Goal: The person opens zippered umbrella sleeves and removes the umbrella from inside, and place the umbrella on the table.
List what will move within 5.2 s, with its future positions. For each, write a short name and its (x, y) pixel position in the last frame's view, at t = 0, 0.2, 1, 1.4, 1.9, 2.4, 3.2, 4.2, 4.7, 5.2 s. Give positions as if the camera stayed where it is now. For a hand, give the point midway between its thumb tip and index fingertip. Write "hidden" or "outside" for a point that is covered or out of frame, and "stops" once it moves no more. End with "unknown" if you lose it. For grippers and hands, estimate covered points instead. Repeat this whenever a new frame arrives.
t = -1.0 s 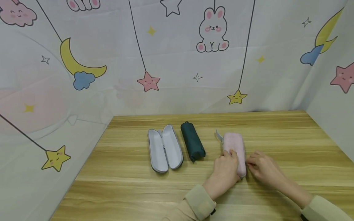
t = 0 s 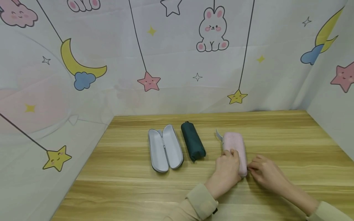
left hand: (231, 161) (231, 161) (234, 162) (235, 162) (236, 163) (239, 163) (236, 161) (236, 155) stops
right hand: (243, 168) (243, 170) (245, 172) (247, 174) (247, 175) (250, 175) (250, 176) (251, 176) (252, 177) (254, 177)

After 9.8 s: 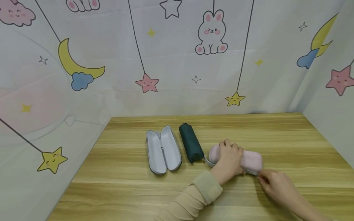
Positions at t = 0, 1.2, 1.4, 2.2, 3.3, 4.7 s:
left hand: (238, 162) (226, 157) stops
right hand: (253, 178) (252, 176) (253, 175) (252, 176) (247, 175) (242, 174)

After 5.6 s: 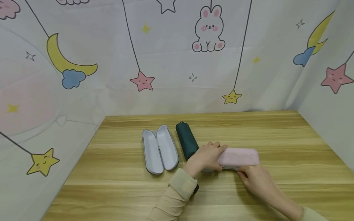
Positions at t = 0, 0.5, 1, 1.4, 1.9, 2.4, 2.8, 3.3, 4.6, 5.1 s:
pink zippered umbrella case: (230, 158) (230, 158) (230, 158) (231, 159) (231, 158) (231, 159) (231, 158) (232, 158) (237, 157) (239, 156)
left hand: (222, 156) (221, 156) (221, 157) (222, 157) (221, 156) (226, 156) (228, 157) (229, 158) (231, 153) (232, 152)
right hand: (234, 173) (229, 173) (226, 173) (225, 173) (224, 172) (226, 172) (231, 168) (236, 161) (242, 148) (245, 150)

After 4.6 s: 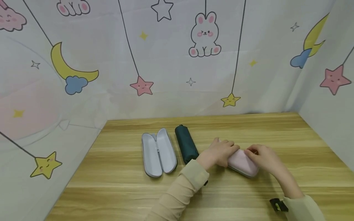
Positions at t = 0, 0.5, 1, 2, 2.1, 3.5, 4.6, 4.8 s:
pink zippered umbrella case: (235, 159) (237, 158) (237, 156) (241, 152) (241, 152) (234, 154) (229, 155) (229, 155)
left hand: (229, 155) (231, 154) (234, 151) (237, 147) (237, 147) (225, 149) (214, 154) (213, 154)
right hand: (240, 150) (243, 152) (243, 153) (245, 150) (245, 150) (242, 157) (235, 150) (234, 151)

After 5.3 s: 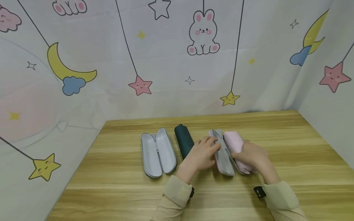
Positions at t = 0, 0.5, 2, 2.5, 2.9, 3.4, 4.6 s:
pink folded umbrella: (239, 152) (239, 150) (258, 144) (258, 146) (258, 149) stops
left hand: (214, 154) (214, 154) (209, 156) (209, 156) (208, 155) (207, 155) (208, 151)
right hand: (234, 151) (233, 150) (250, 142) (251, 145) (251, 149) (249, 150) (251, 141)

